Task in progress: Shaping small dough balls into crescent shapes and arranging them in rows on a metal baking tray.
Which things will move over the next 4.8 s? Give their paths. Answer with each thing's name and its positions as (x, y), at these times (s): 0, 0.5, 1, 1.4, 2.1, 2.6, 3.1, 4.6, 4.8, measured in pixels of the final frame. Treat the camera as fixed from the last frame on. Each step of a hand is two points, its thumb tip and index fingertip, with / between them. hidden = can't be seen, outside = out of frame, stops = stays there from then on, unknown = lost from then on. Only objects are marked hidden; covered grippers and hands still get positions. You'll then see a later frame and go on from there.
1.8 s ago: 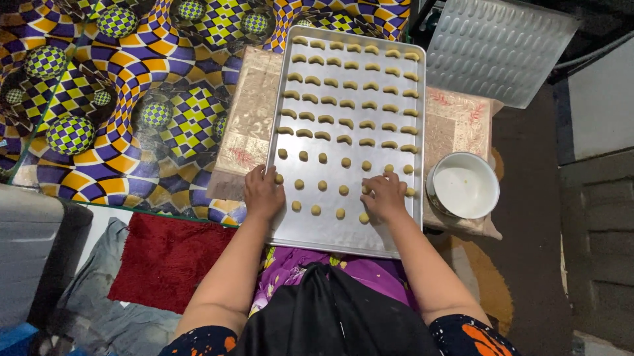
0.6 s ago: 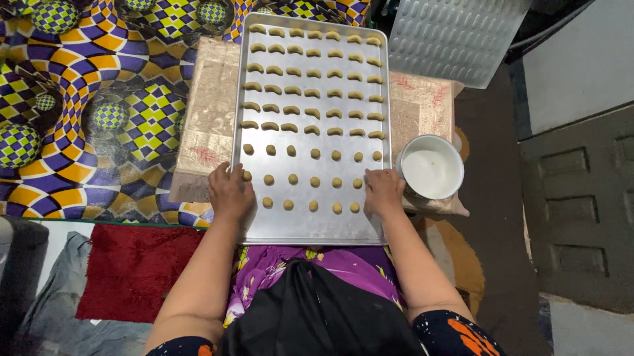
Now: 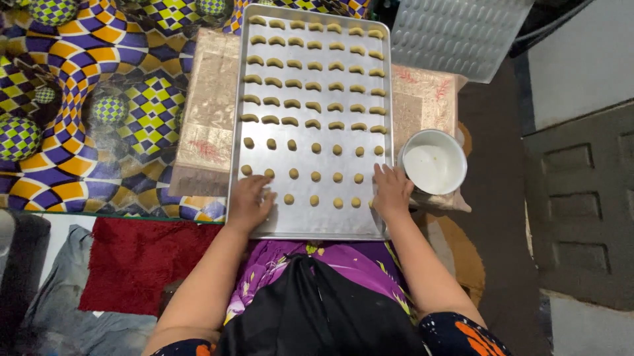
left hand: (269, 193)/(268, 181) (271, 206)/(276, 196) (271, 208)/(275, 195) (284, 215)/(286, 192) (285, 210)/(283, 192) (285, 211)/(282, 192) (284, 210)/(281, 192) (274, 212)/(274, 196) (274, 212)/(273, 197)
right hand: (379, 187)/(375, 167) (300, 213)/(294, 196) (293, 212)/(290, 201) (311, 206)/(313, 197) (334, 209)/(336, 200) (352, 209)/(354, 194) (358, 211)/(361, 196) (355, 212)/(354, 198) (343, 213)/(342, 201)

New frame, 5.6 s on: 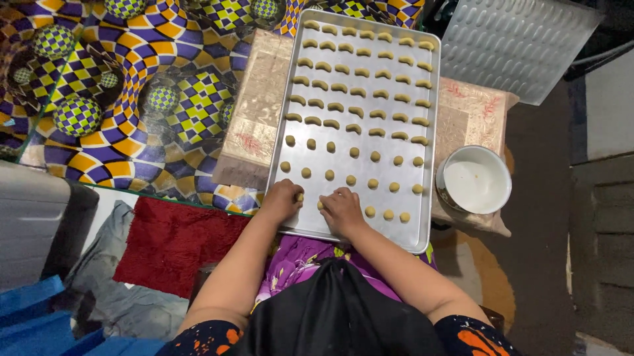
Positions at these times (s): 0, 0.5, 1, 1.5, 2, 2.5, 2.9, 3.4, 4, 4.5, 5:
left hand: (299, 205)/(301, 194) (300, 205)/(299, 192) (301, 205)/(300, 189) (321, 217)/(324, 198) (316, 206)/(319, 196) (302, 207)/(304, 192) (295, 200)/(300, 190) (300, 193)/(297, 178) (297, 181)/(296, 173) (297, 184)/(298, 176) (311, 180)/(315, 165)
right hand: (320, 212)/(320, 199) (332, 215)/(336, 196) (333, 214)/(336, 199) (365, 219)/(369, 203) (356, 215)/(359, 200) (383, 218)/(389, 204) (376, 219)/(381, 204) (407, 221)/(408, 205) (393, 218)/(396, 206) (389, 218)/(395, 203) (383, 202)/(386, 193)

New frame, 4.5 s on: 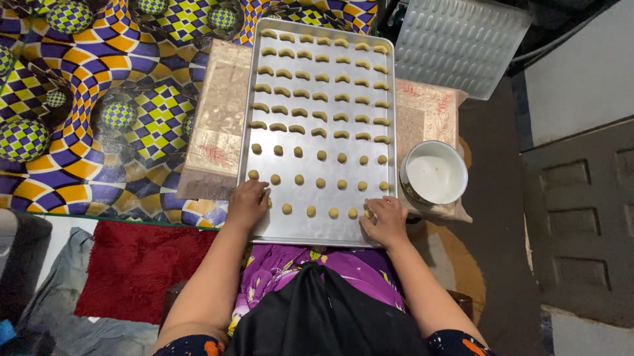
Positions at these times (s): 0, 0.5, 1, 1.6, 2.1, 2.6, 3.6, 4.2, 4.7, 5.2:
left hand: (269, 195)/(269, 186) (282, 189)/(284, 174) (275, 184)/(279, 177) (276, 190)/(276, 171) (231, 164)/(239, 160) (232, 166)/(240, 164) (245, 179)/(294, 178) (246, 176)/(290, 177) (263, 207)/(298, 190) (241, 178)/(294, 179)
right hand: (362, 219)/(366, 203) (354, 203)/(356, 194) (359, 204)/(361, 196) (364, 212)/(369, 204) (335, 191)/(338, 183) (267, 160)/(261, 150) (273, 207)/(283, 161) (265, 222)/(285, 174) (272, 198)/(291, 160) (262, 238)/(278, 179)

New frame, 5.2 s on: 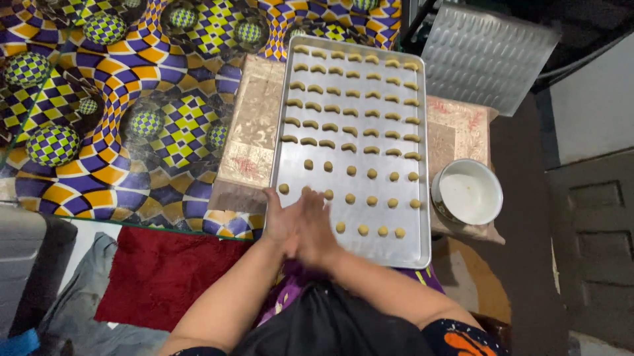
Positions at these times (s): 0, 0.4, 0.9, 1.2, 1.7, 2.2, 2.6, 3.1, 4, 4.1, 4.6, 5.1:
left hand: (265, 192)/(317, 195) (269, 190)/(324, 191) (277, 191)/(309, 204) (289, 199)/(334, 202) (279, 195)/(328, 194) (289, 190)/(343, 200) (293, 195)/(339, 195) (296, 186)/(335, 190) (282, 192)/(331, 193) (287, 196)/(337, 198) (303, 205)/(324, 188) (282, 192)/(329, 193)
right hand: (285, 256)/(304, 196) (295, 227)/(316, 181) (295, 241)/(310, 192) (293, 245)/(322, 186) (292, 264)/(309, 205) (314, 227)/(327, 184) (311, 226)/(332, 183) (296, 248)/(317, 191) (307, 233)/(328, 186) (311, 221)/(334, 177) (294, 257)/(317, 197) (293, 264)/(311, 203)

